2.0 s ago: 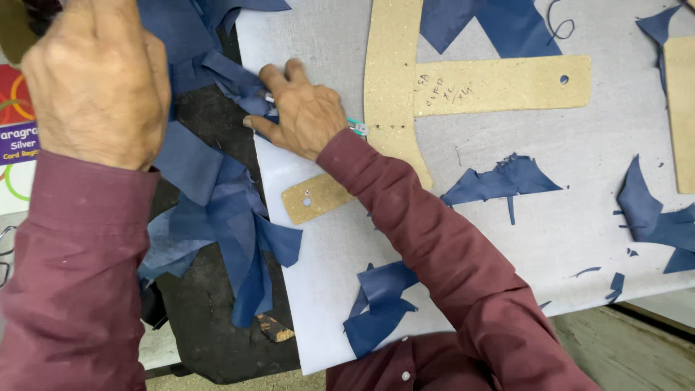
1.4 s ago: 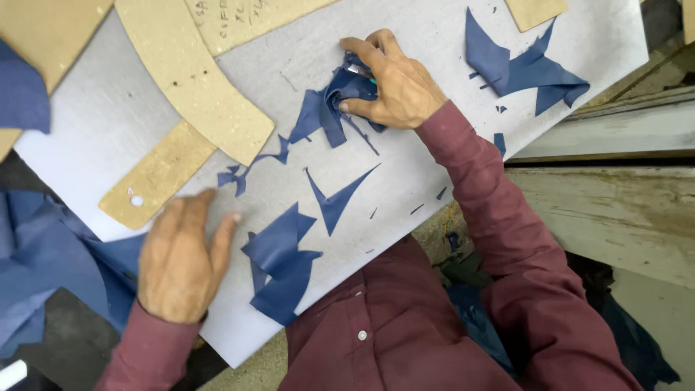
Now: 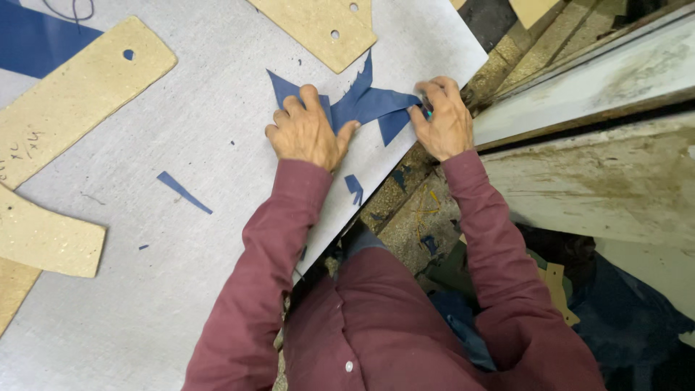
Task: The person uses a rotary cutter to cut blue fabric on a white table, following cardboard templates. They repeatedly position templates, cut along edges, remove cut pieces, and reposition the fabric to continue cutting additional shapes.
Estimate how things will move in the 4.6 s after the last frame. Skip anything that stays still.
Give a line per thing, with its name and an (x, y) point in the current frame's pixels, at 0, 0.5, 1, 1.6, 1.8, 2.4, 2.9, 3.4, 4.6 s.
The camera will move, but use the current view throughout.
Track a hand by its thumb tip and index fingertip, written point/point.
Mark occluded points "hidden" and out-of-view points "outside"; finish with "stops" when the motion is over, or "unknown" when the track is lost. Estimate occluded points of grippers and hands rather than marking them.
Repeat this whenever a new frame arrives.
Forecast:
teal-handled cutter: (427, 110) (336, 87) (356, 198) (320, 170) (302, 196) (300, 270) (268, 217) (277, 233) (284, 220)
short cardboard strip template with hole: (15, 288) (15, 288) (15, 288) (15, 288) (15, 288) outside (198, 271) (205, 267) (210, 264)
long branching blue fabric piece: (353, 103) (186, 147) (204, 248) (184, 270) (172, 281) (122, 301) stops
left hand: (348, 130)/(303, 108) (131, 221)/(96, 213) (276, 247)/(195, 234) (218, 314)/(127, 316) (46, 331)/outside outside (173, 343)/(134, 320) (197, 326)/(168, 308) (300, 265)/(238, 237)
right hand: (414, 102)/(423, 83) (329, 68)/(306, 63) (337, 198)/(329, 176) (302, 175)/(293, 154) (290, 198)/(278, 178) (278, 275)/(266, 253) (248, 226)/(245, 206) (273, 230)/(242, 214) (288, 219)/(275, 208)

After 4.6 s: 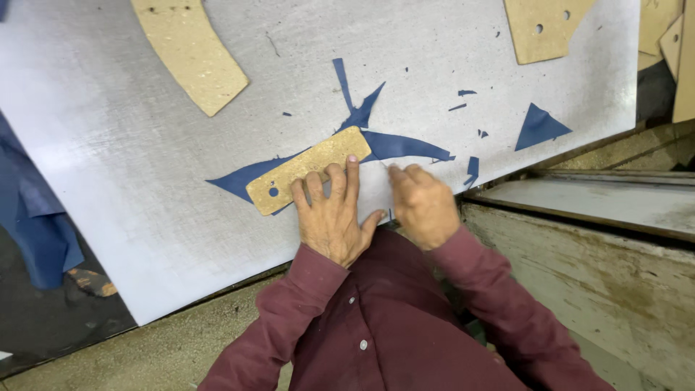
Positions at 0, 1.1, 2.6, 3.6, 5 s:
teal-handled cutter: (391, 169) (446, 104) (530, 90) (303, 104) (608, 147)
short cardboard strip template with hole: (308, 171) (308, 171) (323, 171) (298, 225) (614, 99)
long branching blue fabric piece: (326, 150) (326, 150) (326, 150) (147, 93) hidden
curved blue fabric offcut: hidden (404, 148) (435, 113) (382, 131) (499, 110)
pointed blue fabric offcut: hidden (423, 78) (410, 87) hidden hidden
left hand: (380, 216)/(346, 161) (372, 224)/(332, 176) (290, 162)/(330, 150) (225, 134)/(235, 134) (457, 205)/(458, 147)
right hand: (396, 170)/(390, 154) (439, 113)/(436, 107) (444, 121)/(437, 115) (246, 126)/(242, 72) (573, 135)/(579, 125)

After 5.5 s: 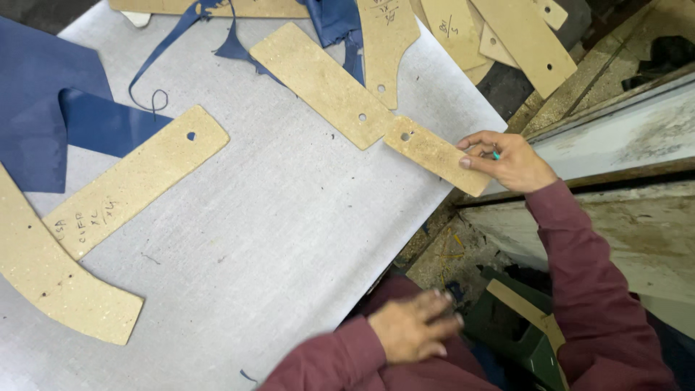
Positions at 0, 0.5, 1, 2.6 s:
wide irregular blue fabric piece: (335, 22) hidden hidden (223, 255)
left hand: (439, 330)/(444, 278) (355, 293)/(332, 269) (281, 319)/(234, 290) (226, 354)/(199, 331)

